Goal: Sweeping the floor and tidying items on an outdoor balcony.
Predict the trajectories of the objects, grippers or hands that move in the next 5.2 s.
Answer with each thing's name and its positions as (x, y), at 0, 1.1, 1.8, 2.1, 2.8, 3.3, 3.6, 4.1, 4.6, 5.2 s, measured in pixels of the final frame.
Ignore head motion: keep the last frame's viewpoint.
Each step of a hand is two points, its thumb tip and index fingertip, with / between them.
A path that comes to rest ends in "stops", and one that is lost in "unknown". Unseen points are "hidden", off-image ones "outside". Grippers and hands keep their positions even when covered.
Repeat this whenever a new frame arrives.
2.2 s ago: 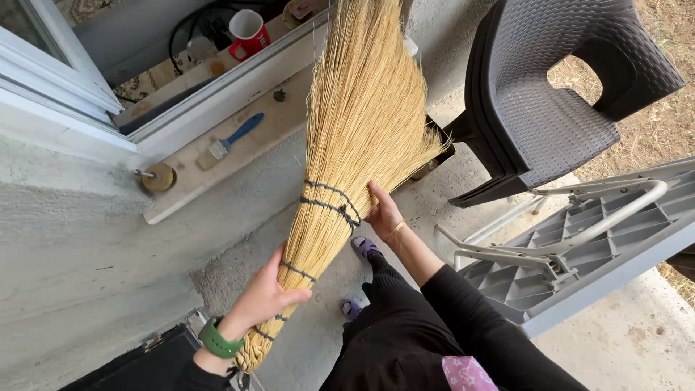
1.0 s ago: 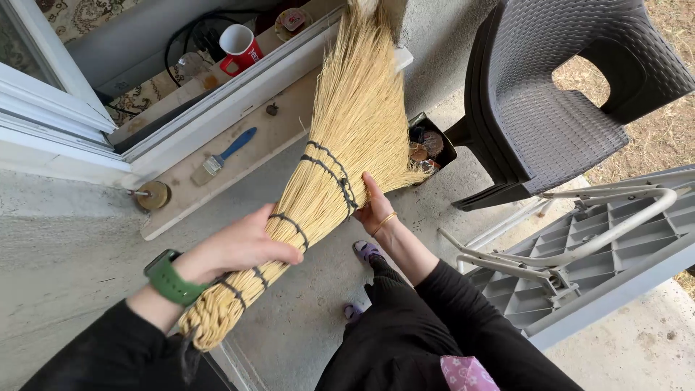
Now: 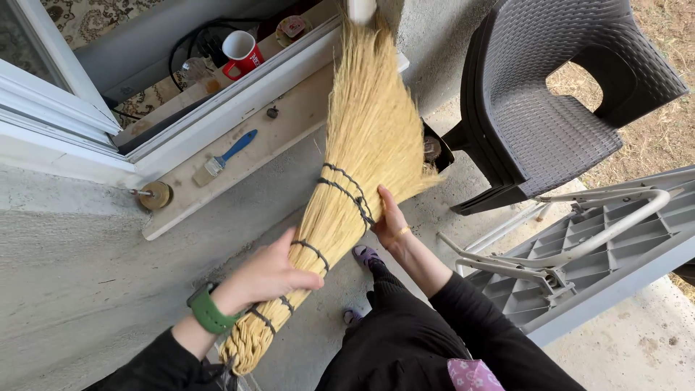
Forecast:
straw hand broom: (347, 190) (306, 336) (253, 374) (255, 390) (268, 328) (253, 307) (232, 300) (210, 330) (244, 329) (250, 338)
left hand: (318, 287)/(300, 234) outside outside outside (305, 311)/(305, 327) (289, 298)/(288, 304) (252, 305)/(255, 303) (224, 336)/(233, 329) (261, 346)/(261, 344) (266, 341)/(272, 343)
right hand: (380, 188)/(366, 192) (348, 303)/(340, 300) (264, 327)/(276, 317) (269, 340)/(293, 325) (323, 333)/(328, 332) (283, 323)/(292, 333) (244, 293)/(261, 307) (215, 336)/(229, 340) (257, 339)/(268, 338) (264, 345)/(274, 336)

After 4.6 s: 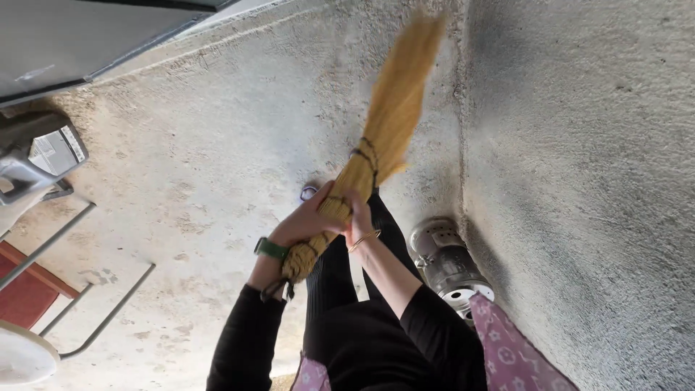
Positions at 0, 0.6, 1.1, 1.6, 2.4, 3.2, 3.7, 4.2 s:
straw hand broom: (367, 155) (342, 144) (374, 90) (386, 157) (328, 186) (216, 239) (255, 187) (196, 298)
left hand: (342, 220)/(332, 174) (340, 207)/(323, 179) (371, 145)/(360, 121) (372, 233)/(357, 191) (336, 271)/(314, 228) (249, 284)/(235, 267) (284, 247)/(269, 216) (224, 339)/(219, 320)
right hand: (346, 183)/(336, 182) (328, 177)/(331, 181) (358, 114)/(353, 126) (373, 195)/(369, 194) (331, 231)/(331, 224) (228, 269)/(244, 249) (275, 214)/(279, 212) (210, 323)/(221, 300)

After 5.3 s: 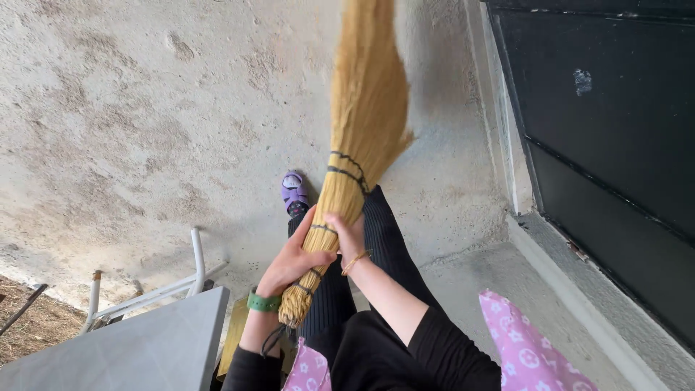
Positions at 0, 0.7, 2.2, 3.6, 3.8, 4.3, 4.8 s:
straw hand broom: (350, 163) (289, 180) (262, 165) (3, 265) outside (124, 303) (83, 214)
left hand: (332, 254)/(317, 204) (306, 270)/(278, 226) (282, 236)/(254, 204) (99, 316)/(46, 314) (74, 366)/(52, 346) (162, 291)/(181, 290) (99, 160)/(140, 160)
right hand: (330, 212)/(336, 198) (289, 231)/(301, 212) (276, 198)/(266, 201) (73, 279)/(75, 286) (49, 338)/(67, 293) (140, 317)/(182, 314) (51, 189)/(77, 195)

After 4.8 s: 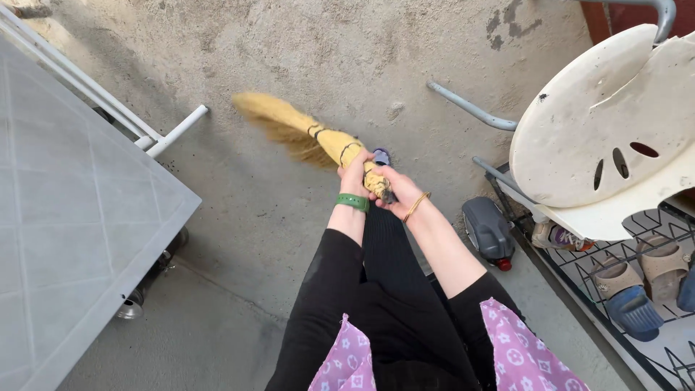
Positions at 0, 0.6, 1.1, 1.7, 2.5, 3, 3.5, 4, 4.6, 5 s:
straw hand broom: (316, 131) outside (229, 13) hidden outside outside hidden hidden hidden hidden
left hand: (371, 153)/(359, 156) (301, 70)/(266, 54) (307, 50)/(277, 65) unknown
right hand: (375, 168)/(368, 177) (298, 112)/(296, 108) (304, 57)/(304, 81) unknown

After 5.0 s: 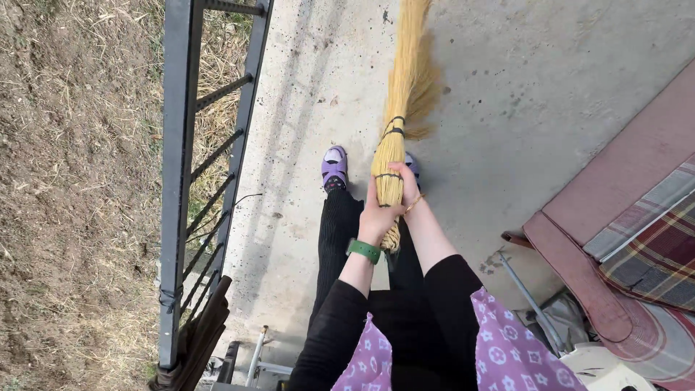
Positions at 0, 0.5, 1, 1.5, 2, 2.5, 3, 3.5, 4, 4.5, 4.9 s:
straw hand broom: (395, 124) (381, 158) (545, 245) outside outside (620, 245) (693, 122) outside outside outside outside
left hand: (405, 211)/(372, 174) (374, 274)/(347, 219) (508, 343)/(498, 288) (673, 386)/(637, 312) outside/(686, 229) (622, 249)/(593, 232) (676, 138)/(650, 112) outside outside outside outside
right hand: (396, 162)/(380, 159) (365, 208)/(347, 209) (493, 260)/(467, 258) (658, 283)/(591, 256) outside/(610, 210) (613, 229)/(585, 219) (678, 117)/(646, 112) outside/(673, 105) outside outside outside

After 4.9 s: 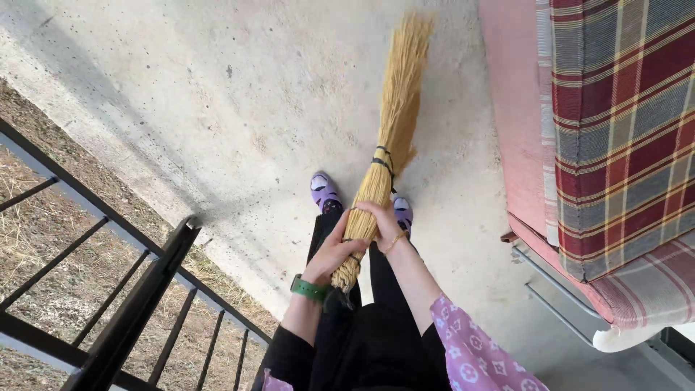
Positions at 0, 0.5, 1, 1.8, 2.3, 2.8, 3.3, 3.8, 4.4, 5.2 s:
straw hand broom: (384, 156) (430, 55) outside outside outside outside outside outside outside outside
left hand: (367, 243)/(352, 206) (421, 117)/(418, 108) outside outside (43, 103)/outside outside outside outside outside outside
right hand: (362, 201)/(369, 192) (414, 86)/(405, 96) outside outside (7, 92)/(28, 113) outside outside outside outside outside

